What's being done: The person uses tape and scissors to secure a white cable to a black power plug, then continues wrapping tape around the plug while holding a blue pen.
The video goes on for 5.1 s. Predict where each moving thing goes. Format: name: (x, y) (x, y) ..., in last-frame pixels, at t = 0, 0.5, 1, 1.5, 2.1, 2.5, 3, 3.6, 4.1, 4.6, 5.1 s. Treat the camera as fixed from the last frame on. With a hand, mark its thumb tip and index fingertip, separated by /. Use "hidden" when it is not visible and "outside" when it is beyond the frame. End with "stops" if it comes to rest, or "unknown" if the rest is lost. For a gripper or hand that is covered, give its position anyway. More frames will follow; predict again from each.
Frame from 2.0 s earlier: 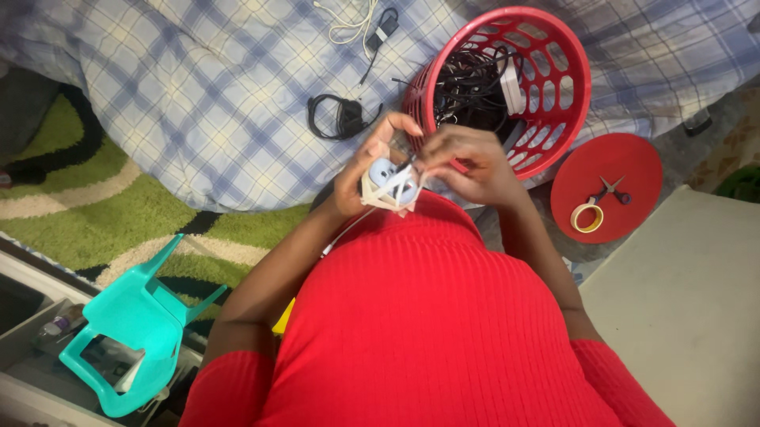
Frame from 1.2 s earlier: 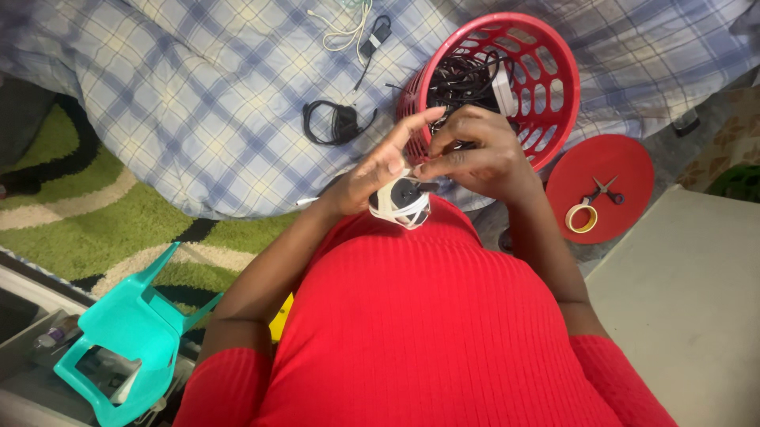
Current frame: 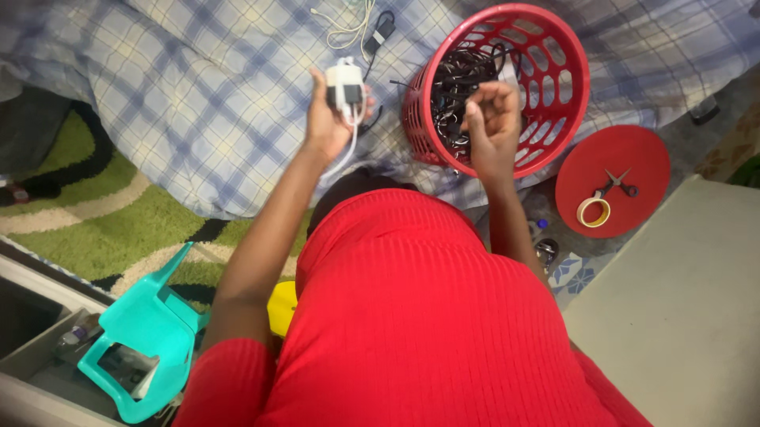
black plug with white cable: (344, 90) (313, 82) (306, 73) stops
black wired headset: (340, 119) (340, 119) (340, 119) (340, 119) (340, 119) (330, 122) (346, 97) (380, 61) (397, 44) (430, 50) (436, 52)
left hand: (310, 71)/(356, 72) (325, 59)/(326, 71) (331, 54)/(309, 59) (350, 95)/(343, 86) (343, 117)/(327, 106) (342, 113)/(330, 117) (351, 111)/(348, 107) (381, 67)/(382, 76) (381, 50)/(397, 45) (412, 84)/(440, 92) (437, 77)/(445, 88)
right hand: (470, 105)/(484, 87) (469, 159)/(481, 147) (465, 191)/(478, 182) (459, 192)/(471, 180) (466, 187)/(470, 177) (463, 192)/(470, 182) (463, 182)/(471, 169) (434, 175)/(444, 162) (397, 121)/(405, 95) (415, 112)/(424, 89) (406, 135)/(423, 110)

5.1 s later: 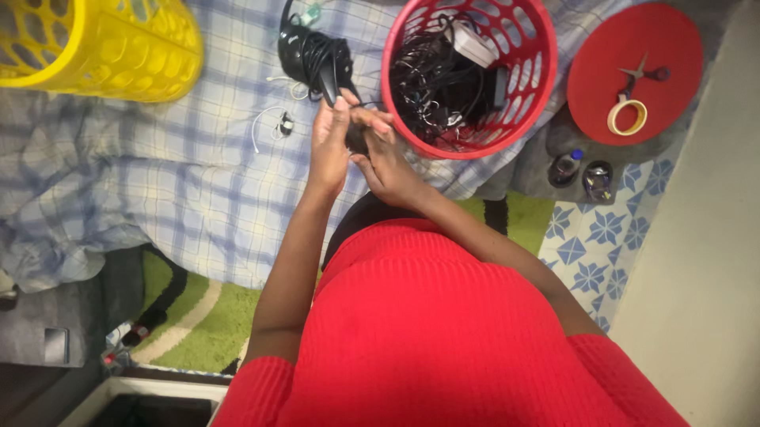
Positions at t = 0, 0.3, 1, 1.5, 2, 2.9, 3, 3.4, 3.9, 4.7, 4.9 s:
black wired headset: (325, 76) (366, 73) (416, 130) (406, 108) (387, 140) (309, 186) (296, 186) (276, 133) (265, 116) (283, 159) (320, 158)
roll of masking tape: (627, 117) (627, 117) (627, 117) (627, 117) (648, 133) (336, 174) (340, 177) (339, 142) (344, 137) (369, 158) (413, 159)
blue pen: hidden hidden hidden hidden hidden hidden hidden hidden hidden (454, 163) (497, 137)
left hand: (336, 101)/(353, 103) (380, 113)/(386, 109) (365, 144)/(382, 159) (374, 124)/(388, 148) (347, 162)/(367, 182) (336, 193)/(343, 192) (321, 191)/(331, 189) (300, 148)/(318, 150) (296, 136)/(308, 132) (342, 187)/(351, 188) (389, 194)/(396, 187)
right hand: (354, 157)/(358, 125) (378, 157)/(380, 121) (572, 84)/(579, 75) (627, 90)/(651, 77) (657, 92)/(660, 99) (335, 177)/(331, 176) (336, 158)/(336, 163) (367, 106)/(372, 106) (373, 107)/(377, 107) (450, 157)/(446, 155) (505, 135)/(497, 141)

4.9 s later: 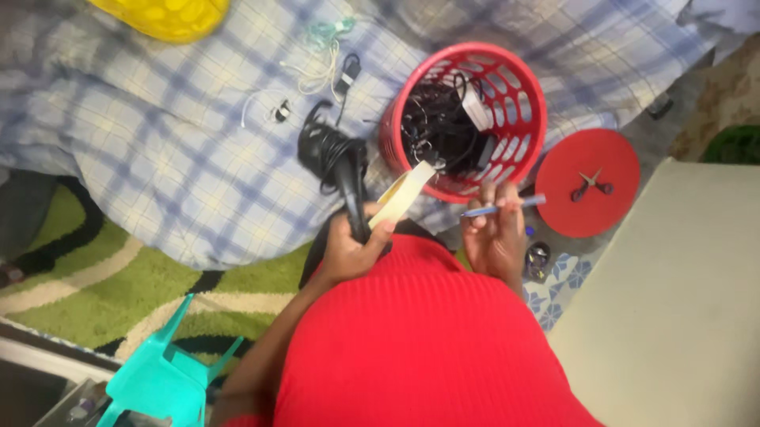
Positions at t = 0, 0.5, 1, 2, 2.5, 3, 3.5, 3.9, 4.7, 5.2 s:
black wired headset: (338, 166) (382, 177) (376, 167) (394, 167) stops
roll of masking tape: (401, 196) (443, 219) (439, 209) (443, 218) (441, 215) stops
blue pen: (503, 206) (542, 210) (540, 236) (528, 276) (524, 272) (526, 274) (527, 266) (527, 270) (528, 259) (525, 265)
left hand: (391, 223)/(398, 219) (443, 252)/(431, 251) (444, 244)/(444, 227) (440, 242)/(444, 231) (438, 240)/(440, 234) (436, 240)/(442, 231) (438, 240)/(439, 236) (436, 240)/(438, 234) (430, 235)/(429, 234) (432, 239)/(431, 236)
right hand: (512, 207)/(501, 210) (535, 187)/(520, 184) (481, 229)/(497, 231) (456, 249)/(491, 264) stops

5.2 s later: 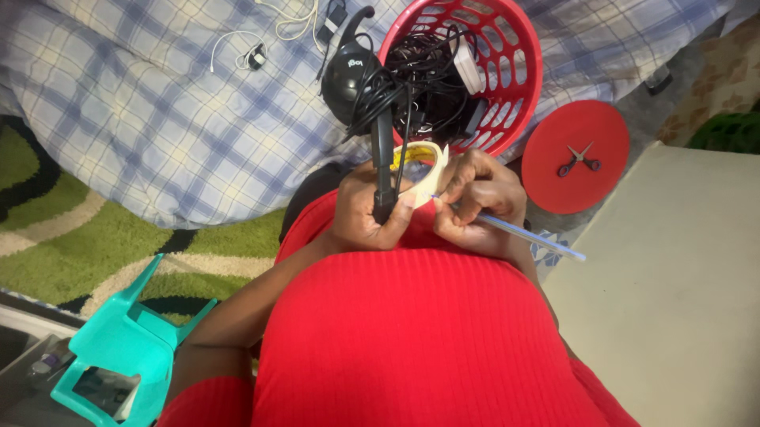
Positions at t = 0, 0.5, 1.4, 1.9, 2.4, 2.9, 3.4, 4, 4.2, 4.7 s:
blue pen: (509, 228) (508, 226) (514, 226) (518, 222) (515, 226) (518, 217) stops
left hand: (412, 197)/(411, 194) (413, 195)/(415, 192) (413, 197)/(410, 199) (412, 198)/(409, 200) (411, 198)/(410, 199) (409, 191)/(401, 203) (411, 192)/(398, 206) stops

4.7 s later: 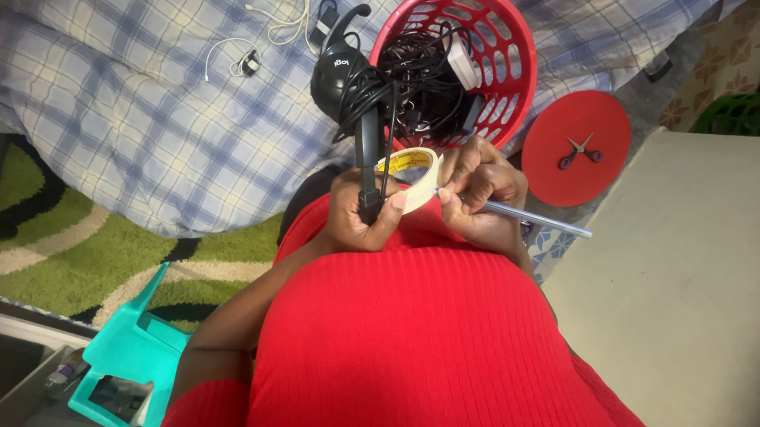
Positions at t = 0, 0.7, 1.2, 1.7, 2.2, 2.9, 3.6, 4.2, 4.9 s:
black wired headset: (356, 111) (358, 112) (357, 112) (358, 112) (356, 111) (355, 111) (351, 112) (340, 108) (339, 108)
blue pen: (514, 212) (520, 209) (517, 206) (519, 206) (518, 213) (520, 207) (524, 174) (488, 156) (496, 156)
left hand: (402, 195)/(391, 210) (402, 196)/(390, 212) (403, 196)/(388, 212) (400, 195)/(391, 209) (401, 196)/(393, 208) (400, 198)/(384, 210) (379, 191)/(376, 199) (396, 196)/(385, 203) (401, 189)/(395, 194)
right hand: (437, 194)/(474, 210) (443, 192)/(480, 206) (438, 194)/(477, 206) (444, 190)/(483, 203) (439, 192)/(478, 209) (446, 181)/(482, 198) (497, 164)/(503, 158) (440, 167)/(467, 144) (445, 164)/(483, 142)

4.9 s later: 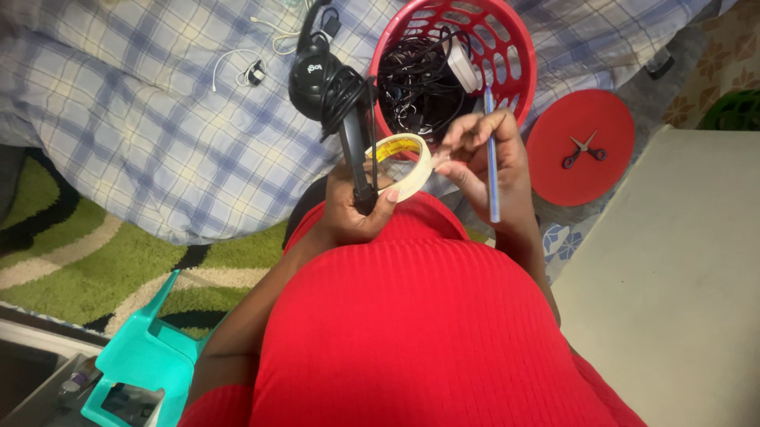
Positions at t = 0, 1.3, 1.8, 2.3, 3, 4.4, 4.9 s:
black wired headset: (336, 111) (353, 101) (359, 78) (383, 94) (388, 92) (384, 127) (384, 135)
roll of masking tape: (399, 167) (411, 153) (385, 144) (374, 140) (386, 137) (393, 168) (396, 180)
blue pen: (492, 154) (476, 163) (437, 133) (430, 115) (445, 108) (437, 92) (423, 103)
left hand: (398, 190)/(393, 194) (380, 131)/(375, 156) (363, 103)/(372, 109) (387, 91)/(385, 111) (393, 111)/(394, 89) (393, 153)/(389, 137) (399, 163)/(382, 129)
right hand: (442, 163)/(478, 141) (451, 171)/(457, 166) (410, 146)/(420, 136) (404, 125)/(414, 115) (412, 122)/(436, 111) (405, 108)/(427, 85) (400, 131)/(412, 101)

